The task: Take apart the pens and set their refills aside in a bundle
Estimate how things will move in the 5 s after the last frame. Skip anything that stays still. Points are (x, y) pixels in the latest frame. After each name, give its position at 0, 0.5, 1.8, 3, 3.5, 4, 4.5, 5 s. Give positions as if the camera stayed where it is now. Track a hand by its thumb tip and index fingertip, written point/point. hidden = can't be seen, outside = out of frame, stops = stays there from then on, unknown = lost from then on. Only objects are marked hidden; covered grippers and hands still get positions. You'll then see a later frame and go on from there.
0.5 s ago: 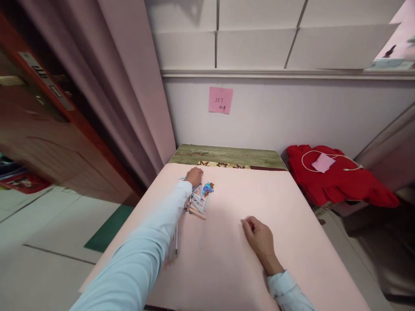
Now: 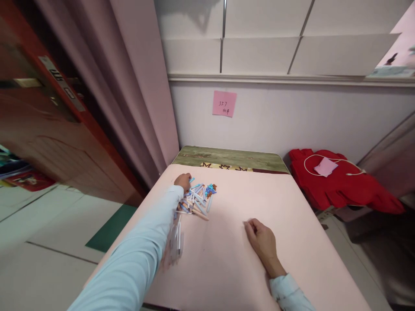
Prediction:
left hand: (192, 184)/(192, 179) (186, 185)/(185, 183) (185, 184)/(183, 183) (230, 233)/(230, 245) (230, 240)/(231, 251) (181, 215)/(177, 210) (192, 212)/(185, 207) (195, 219)/(188, 214)
right hand: (247, 222)/(248, 230) (247, 223)/(248, 230) (247, 223)/(248, 230) (248, 227)/(249, 231) (244, 230)/(244, 233) (207, 225)/(208, 228) (216, 220)/(216, 225) (216, 219)/(216, 224)

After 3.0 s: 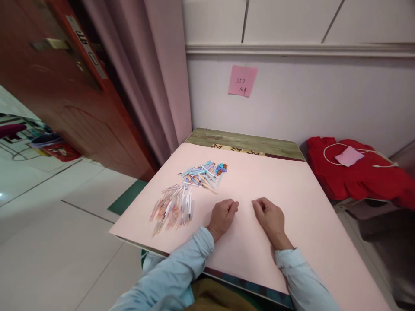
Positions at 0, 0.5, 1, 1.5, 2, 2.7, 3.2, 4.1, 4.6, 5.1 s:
peach pen upper barrel with brown end: (210, 188) (210, 188) (210, 188) (210, 188) (210, 189) (231, 191) (228, 193) (224, 193) (221, 196) (220, 200)
left hand: (238, 203)/(237, 213) (237, 208)/(237, 218) (191, 184)/(187, 180) (201, 184)/(195, 179) (204, 189)/(197, 184) (225, 192)/(220, 184) (225, 191)/(223, 191) (218, 187)/(218, 190) (215, 187)/(219, 189) (225, 203)/(227, 212)
right hand: (255, 202)/(256, 206) (251, 202)/(251, 206) (216, 194)/(216, 198) (224, 191)/(224, 196) (224, 191)/(224, 195) (236, 188)/(235, 193) (237, 187)/(234, 191) (232, 190)/(234, 190) (228, 196)/(230, 197) (226, 202)/(226, 201)

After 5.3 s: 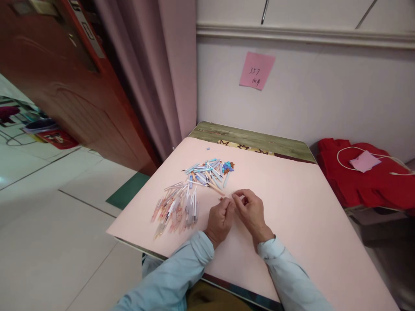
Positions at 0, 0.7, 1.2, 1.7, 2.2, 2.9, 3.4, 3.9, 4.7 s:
peach pen upper barrel with brown end: (224, 200) (224, 199) (224, 199) (224, 199) (224, 199) (224, 199) (224, 199) (223, 198) (231, 181)
translucent peach pen lower barrel: (217, 188) (218, 188) (259, 191) (270, 189) (271, 190) (263, 192) (259, 198) (264, 190) (271, 191)
white pen refill: hidden hidden (202, 184) (242, 187) (242, 188) (246, 189) (241, 186) (223, 194) (238, 192)
left hand: (233, 204)/(235, 212) (192, 182)/(195, 182) (193, 184)/(197, 185) (235, 188)/(238, 188) (234, 189)/(238, 190) (245, 189)/(243, 189) (250, 186)/(242, 190) (223, 195)/(226, 191) (239, 186)/(236, 186)
right hand: (234, 196)/(233, 197) (227, 192)/(228, 194) (264, 194)/(262, 194) (273, 191)/(268, 190) (275, 191)/(270, 190) (266, 195)/(262, 193) (256, 202)/(252, 199) (265, 194)/(261, 192) (273, 190)/(269, 190)

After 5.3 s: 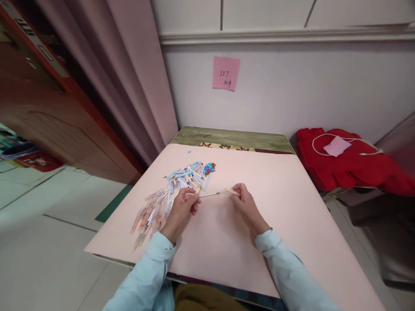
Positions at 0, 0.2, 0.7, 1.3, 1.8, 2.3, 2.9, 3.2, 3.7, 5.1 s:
peach pen upper barrel with brown end: (192, 194) (200, 193) (219, 189) hidden hidden hidden hidden hidden (221, 181) (230, 177)
translucent peach pen lower barrel: (232, 193) (220, 193) (255, 190) (246, 197) (244, 188) (240, 183) (236, 184) (241, 184) (240, 194) (247, 186)
white pen refill: (208, 195) (208, 196) (241, 179) (233, 178) (223, 176) (224, 175) (223, 175) (235, 174) (230, 187) hidden
left hand: (200, 194)/(195, 193) (197, 194)/(195, 193) (218, 185)/(217, 188) (227, 174)/(227, 176) (221, 171)/(221, 174) (222, 171)/(222, 173) (228, 173)/(228, 177) (226, 174)/(230, 176) (218, 177)/(219, 174) (233, 178)/(233, 177)
right hand: (232, 196)/(232, 193) (222, 197)/(218, 191) (248, 190)/(248, 193) (240, 187)/(242, 195) (247, 187)/(245, 188) (247, 188)/(244, 183) (241, 189)/(240, 184) (242, 188)/(242, 189) (239, 195)/(238, 194) (246, 188)/(248, 188)

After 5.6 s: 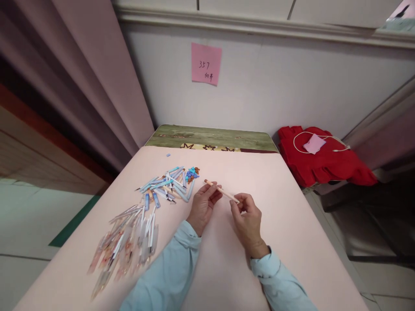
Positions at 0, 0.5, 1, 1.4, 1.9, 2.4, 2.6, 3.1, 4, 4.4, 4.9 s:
translucent peach pen lower barrel: (231, 197) (230, 197) (226, 196) (229, 198) (228, 199) (225, 199) (228, 202) (226, 200) (223, 201) (226, 199) (226, 199)
left hand: (216, 186)/(215, 184) (216, 186)/(215, 184) (217, 187)/(216, 184) (215, 184)/(219, 184) (222, 189)/(222, 190) (222, 189)/(223, 192) (223, 190)/(221, 193) (222, 190)/(223, 195) (219, 188)/(221, 192) (203, 182)/(205, 181) (190, 182)/(194, 182)
right hand: (232, 201)/(236, 198) (233, 201)/(234, 201) (232, 200)/(233, 204) (231, 202)/(231, 202) (229, 203)/(230, 204) (230, 202)/(225, 208) (225, 205)/(227, 205) (227, 204)/(223, 206) (225, 205)/(223, 214) (227, 202)/(225, 203) (227, 202)/(225, 202)

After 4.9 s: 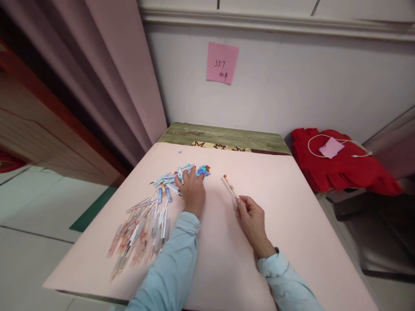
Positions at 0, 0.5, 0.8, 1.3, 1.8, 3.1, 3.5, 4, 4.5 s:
small brown pen topper: hidden hidden (209, 173) (217, 176) (217, 177) (219, 178) (220, 179) (220, 174) (215, 172)
left hand: (201, 178)/(205, 178) (202, 178)/(205, 180) (207, 175)/(206, 175) (214, 177)/(212, 175) (216, 179)/(213, 176) (212, 174)/(215, 175) (217, 178)/(218, 177) (224, 181)/(225, 182) (220, 180)/(221, 179)

